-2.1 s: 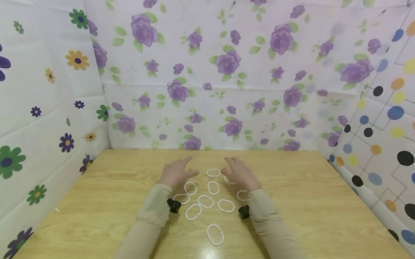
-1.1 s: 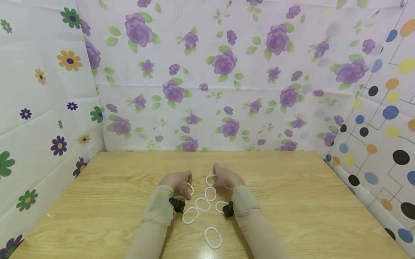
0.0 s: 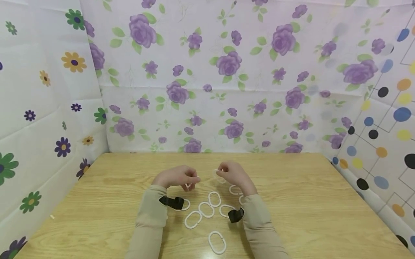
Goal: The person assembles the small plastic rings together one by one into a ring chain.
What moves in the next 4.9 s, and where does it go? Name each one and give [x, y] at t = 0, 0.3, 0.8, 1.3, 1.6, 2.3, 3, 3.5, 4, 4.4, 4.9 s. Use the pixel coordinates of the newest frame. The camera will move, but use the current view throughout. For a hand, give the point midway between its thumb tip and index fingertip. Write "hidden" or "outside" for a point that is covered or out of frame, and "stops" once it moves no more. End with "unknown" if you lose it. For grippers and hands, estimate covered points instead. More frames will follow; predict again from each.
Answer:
white plastic ring: [188, 185] [190, 178] [197, 170] [201, 160] [201, 160] [204, 163] [204, 164] [202, 164] [204, 178] stops
white plastic ring: [220, 176] [216, 171] [214, 170] [212, 171] [211, 171] [206, 171] [209, 169] [213, 166] [215, 171] [214, 173] [211, 172]
left hand: [196, 181] [195, 176] [197, 170] [196, 164] [196, 163] [198, 164] [198, 166] [197, 165] [197, 177] [199, 179] [204, 175]

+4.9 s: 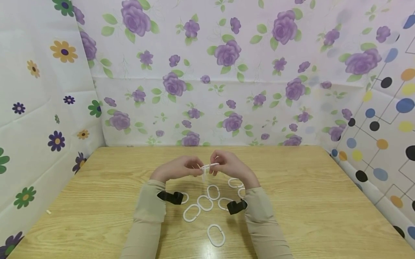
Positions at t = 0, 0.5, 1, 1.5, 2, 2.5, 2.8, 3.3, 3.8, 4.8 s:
white plastic ring: [209, 166] [206, 164] [205, 166] [205, 166] [204, 166] [204, 167] [203, 168] [204, 171] stops
white plastic ring: [236, 183] [236, 183] [236, 183] [239, 187] [238, 190] [225, 182] [218, 174] [213, 167] [212, 168] [207, 170]
right hand: [209, 165] [207, 168] [216, 169] [232, 184] [232, 185] [225, 177] [219, 171] [215, 167] [214, 170] [209, 173]

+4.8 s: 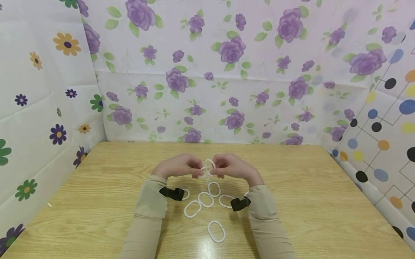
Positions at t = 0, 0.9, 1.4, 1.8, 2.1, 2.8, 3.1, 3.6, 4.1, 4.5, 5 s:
white plastic ring: hidden [212, 178] [212, 185] [210, 187] [208, 187] [209, 187] [211, 184] stops
white plastic ring: [209, 167] [216, 161] [215, 162] [211, 165] stops
white plastic ring: [214, 189] [214, 189] [214, 189] [214, 189] [214, 189] [215, 193] [217, 183] [226, 161] [221, 155] [219, 156] [213, 159]
right hand: [211, 170] [215, 166] [213, 169] [208, 171] [212, 172] [215, 187] [218, 175] [227, 157] [221, 161] [216, 164] [214, 164]

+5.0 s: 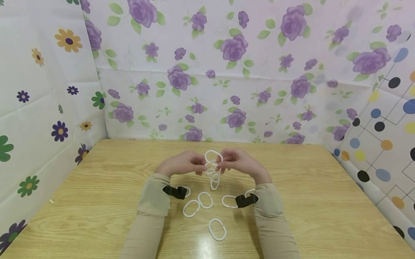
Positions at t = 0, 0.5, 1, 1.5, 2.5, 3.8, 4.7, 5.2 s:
white plastic ring: [213, 173] [211, 173] [211, 173] [210, 173] [211, 172] [210, 184] [208, 181] [208, 181]
white plastic ring: [211, 166] [210, 166] [210, 166] [208, 165] [210, 166] [209, 171] [207, 175] [207, 175]
white plastic ring: [214, 158] [214, 154] [212, 156] [212, 156] [216, 157] [214, 169] [208, 167] [208, 167]
right hand: [216, 163] [215, 161] [214, 162] [212, 163] [219, 158] [212, 163] [223, 193] [225, 190]

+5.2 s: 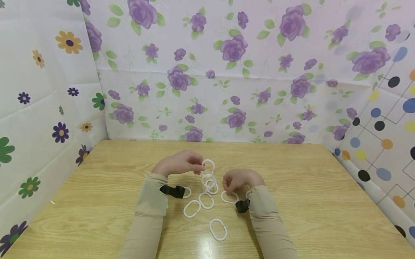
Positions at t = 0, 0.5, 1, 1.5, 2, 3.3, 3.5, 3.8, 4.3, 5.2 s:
white plastic ring: [230, 196] [228, 197] [221, 185] [220, 173] [221, 171] [220, 174] [220, 174] [218, 174] [217, 166] [218, 157]
right hand: [225, 190] [224, 190] [220, 179] [220, 168] [221, 166] [219, 169] [218, 169] [217, 169] [216, 162] [219, 161]

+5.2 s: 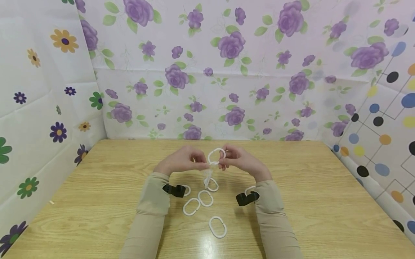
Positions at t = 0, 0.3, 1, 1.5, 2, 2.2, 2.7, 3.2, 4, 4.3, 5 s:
white plastic ring: [212, 165] [211, 170] [203, 164] [203, 165] hidden hidden hidden hidden hidden hidden hidden
white plastic ring: [217, 155] [214, 159] [205, 152] [205, 153] [204, 154] [205, 154] [206, 156] [206, 157] [206, 157] [208, 157] [209, 168]
white plastic ring: [206, 198] [206, 198] [206, 198] [209, 205] [202, 181] [203, 164] [212, 148] [209, 151] [208, 154] [213, 152] [213, 157]
left hand: [205, 166] [204, 162] [197, 153] [198, 153] [198, 154] [198, 154] [199, 156] [200, 157] [200, 156] [199, 157] [201, 168]
right hand: [217, 159] [215, 163] [204, 184] [205, 195] [207, 175] [209, 163] [211, 155] [210, 157] [211, 155] [215, 151] [214, 151]

